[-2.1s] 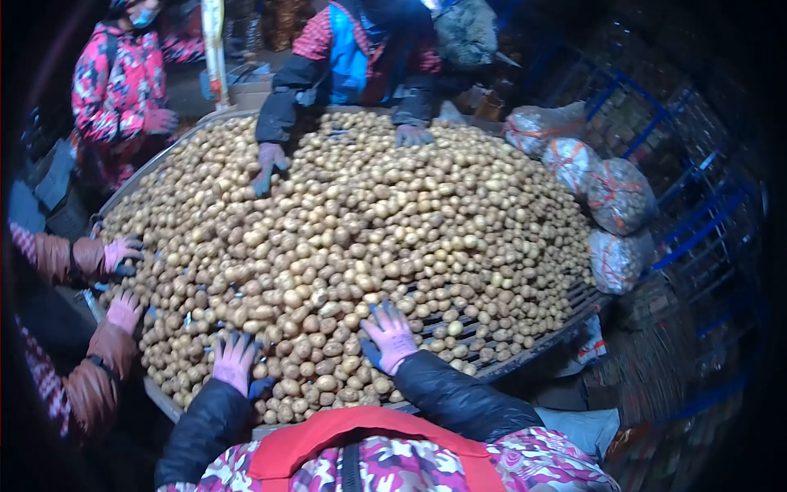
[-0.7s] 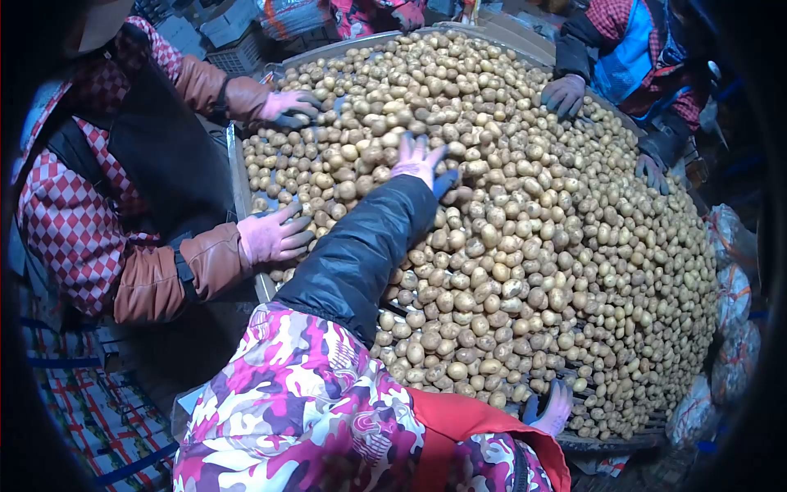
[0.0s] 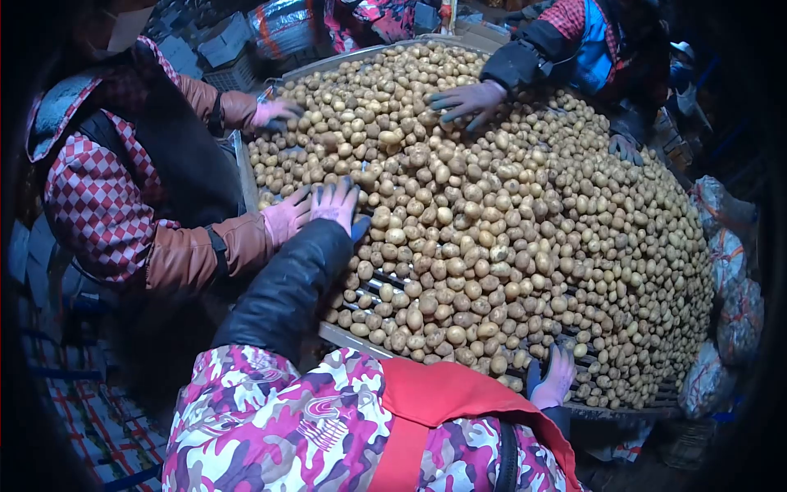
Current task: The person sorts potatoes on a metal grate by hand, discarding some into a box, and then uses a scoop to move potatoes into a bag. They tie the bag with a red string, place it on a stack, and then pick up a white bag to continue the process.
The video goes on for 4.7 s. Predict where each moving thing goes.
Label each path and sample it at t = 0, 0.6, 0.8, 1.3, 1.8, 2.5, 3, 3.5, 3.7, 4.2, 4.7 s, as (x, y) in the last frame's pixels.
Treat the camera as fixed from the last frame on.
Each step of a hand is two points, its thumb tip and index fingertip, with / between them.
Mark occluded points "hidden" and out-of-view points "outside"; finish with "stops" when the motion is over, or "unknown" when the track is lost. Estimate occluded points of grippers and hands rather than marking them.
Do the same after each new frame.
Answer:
pile of potatoes: (480, 221) (475, 208) (533, 207) (558, 212) (567, 229) (548, 224) (535, 218) (563, 228) (558, 229) (544, 224) (500, 200)
left hand: (366, 219)/(357, 187) (457, 314)/(469, 290) (455, 272)/(455, 255) (392, 184)/(393, 168) (446, 310)/(464, 282) (475, 299)/(475, 285) (379, 194)/(374, 180) (410, 323)/(423, 295) (403, 346)/(424, 324) (374, 234)/(377, 214) (512, 261)/(514, 220)

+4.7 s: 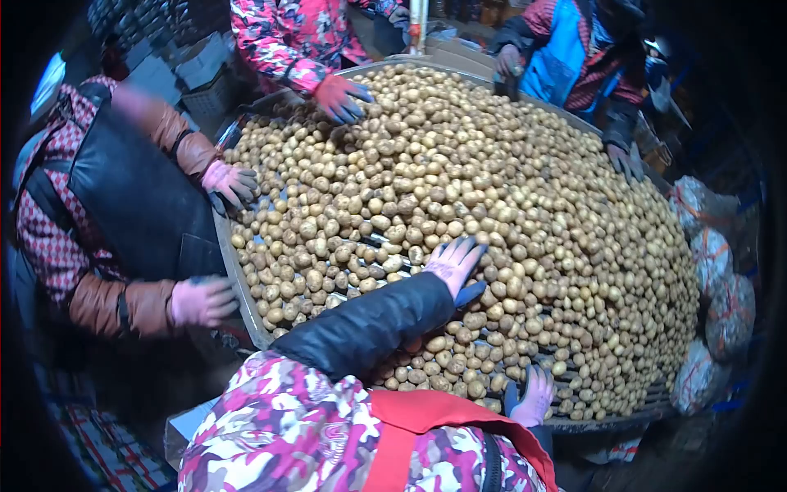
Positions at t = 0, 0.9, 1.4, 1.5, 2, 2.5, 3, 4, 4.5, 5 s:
pile of potatoes: (467, 228) (521, 235) (540, 246) (550, 251) (577, 279) (553, 264) (565, 271) (515, 299) (495, 273) (490, 248)
left hand: (482, 288)/(482, 247) (369, 196)/(368, 181) (368, 263)/(361, 239) (377, 279)/(366, 249) (478, 353)/(484, 327) (368, 260)/(364, 225) (489, 404)/(509, 381) (441, 388)/(455, 368) (400, 346)/(402, 324) (331, 221)/(325, 202)
right hand: (510, 389)/(531, 367) (513, 386)/(534, 371) (512, 387)/(531, 370) (512, 387)/(531, 371) (513, 397)/(528, 378) (555, 398)/(570, 386) (552, 398)/(564, 386) (545, 397)/(557, 384) stops

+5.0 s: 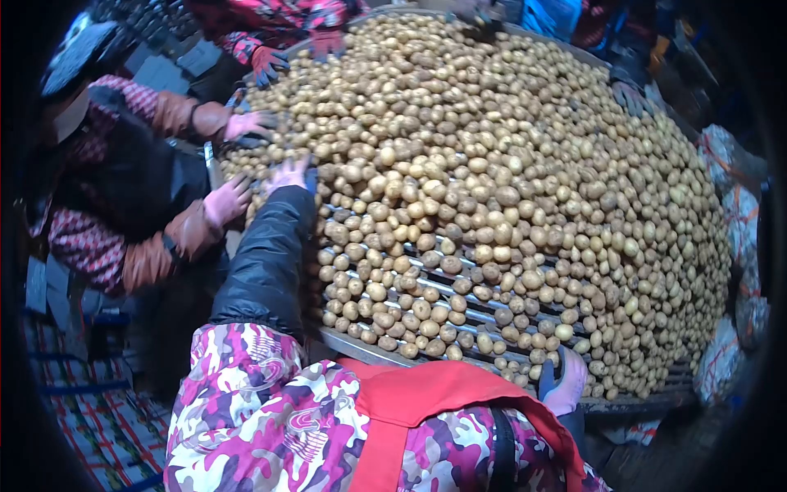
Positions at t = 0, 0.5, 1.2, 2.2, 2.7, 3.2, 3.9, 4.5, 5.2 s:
pile of potatoes: (486, 191) (460, 182) (494, 174) (526, 188) (495, 203) (457, 219) (439, 181) (499, 187) (498, 177)
left hand: (311, 174)/(305, 157) (517, 248)/(523, 206) (323, 190)/(308, 171) (410, 240)/(406, 203) (307, 235)/(298, 208) (297, 268)/(280, 245) stops
right hand: (548, 365)/(562, 348) (549, 365)/(562, 347) (548, 367)/(563, 351) (547, 368)/(565, 354) (545, 364)/(563, 348) (450, 349)/(450, 310) (322, 244)/(326, 220) (628, 275)/(654, 269) (497, 160)/(531, 152)

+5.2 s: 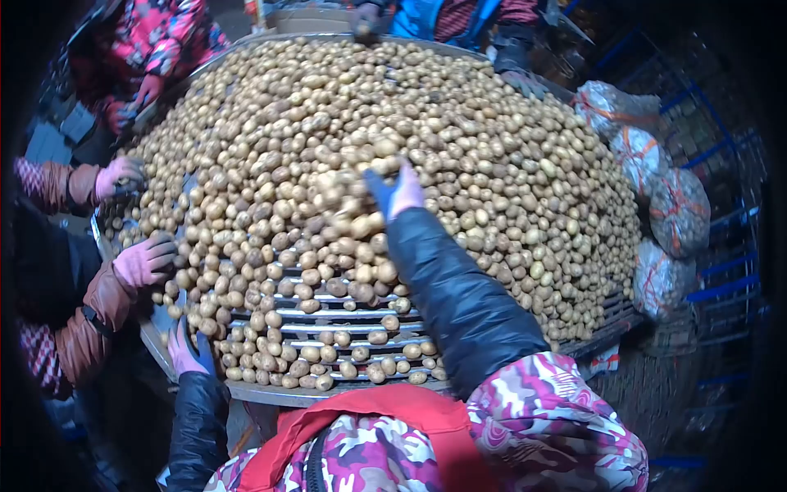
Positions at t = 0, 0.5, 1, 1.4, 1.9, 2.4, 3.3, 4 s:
pile of potatoes: (369, 191) (444, 210) (374, 197) (359, 216) (330, 228) (321, 224) (362, 230) (394, 214)
right hand: (364, 175)/(398, 157) (263, 265)/(274, 211) (568, 273)/(586, 271) (538, 249)/(552, 241) (380, 209)/(412, 187) (267, 234)/(285, 203) (464, 355)/(473, 309) (317, 278)/(308, 258)

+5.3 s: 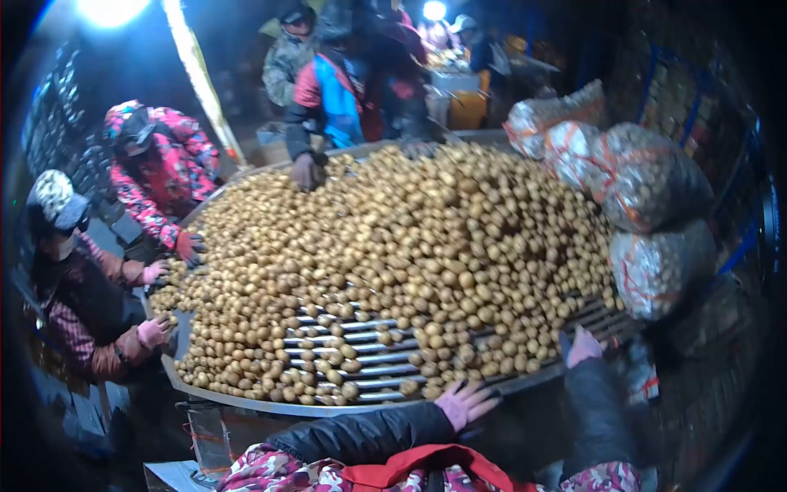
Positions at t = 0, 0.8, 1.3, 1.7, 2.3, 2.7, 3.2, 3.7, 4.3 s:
pile of potatoes: (381, 264) (371, 270) (368, 276) (380, 271) (384, 265) (386, 267) (412, 255) (535, 252) (535, 252)
left hand: (477, 425)/(496, 398) (409, 396)/(423, 373) (263, 345)/(253, 317) (338, 408)/(334, 378) (351, 414)/(348, 382) (354, 413)/(348, 379) (343, 404)/(347, 379) (531, 392)/(548, 368) (571, 346)/(586, 325)
right hand: (560, 339)/(579, 327) (403, 345)/(434, 341) (258, 346)/(273, 310) (508, 322)/(530, 311) (545, 303)/(575, 308) (507, 304)/(533, 309) (363, 341)/(388, 318) (538, 423)/(549, 412) (511, 412)/(509, 410)

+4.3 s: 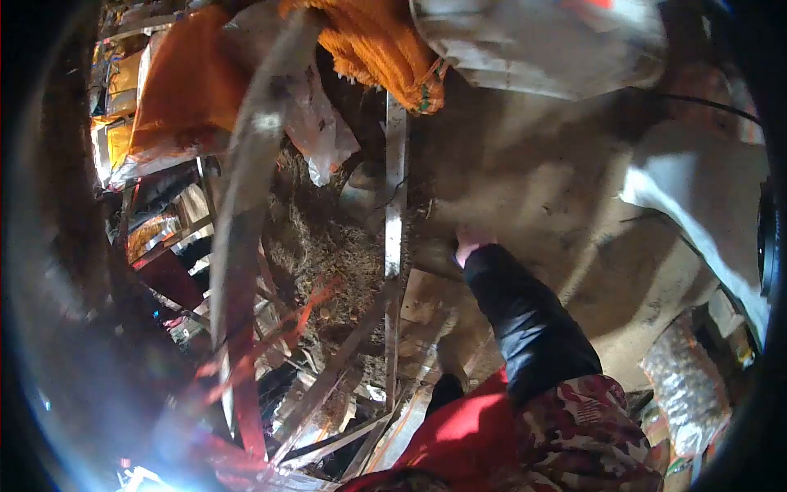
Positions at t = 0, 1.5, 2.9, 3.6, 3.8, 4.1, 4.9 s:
green plastic scoop: (453, 209) (505, 233) outside (116, 475) (129, 470) (120, 483) (143, 446)
pile of potatoes: (124, 389) (124, 389) (124, 389) (124, 389) (170, 427) (159, 435) (212, 419)
left hand: (192, 397)/(140, 367) (202, 450)/(150, 423) outside/(217, 483) (247, 487)/(224, 461) (254, 479)/(228, 452) outside/(206, 469) (245, 488)/(225, 472)
right hand: (458, 242)/(458, 235) (542, 256)/(545, 246) unknown

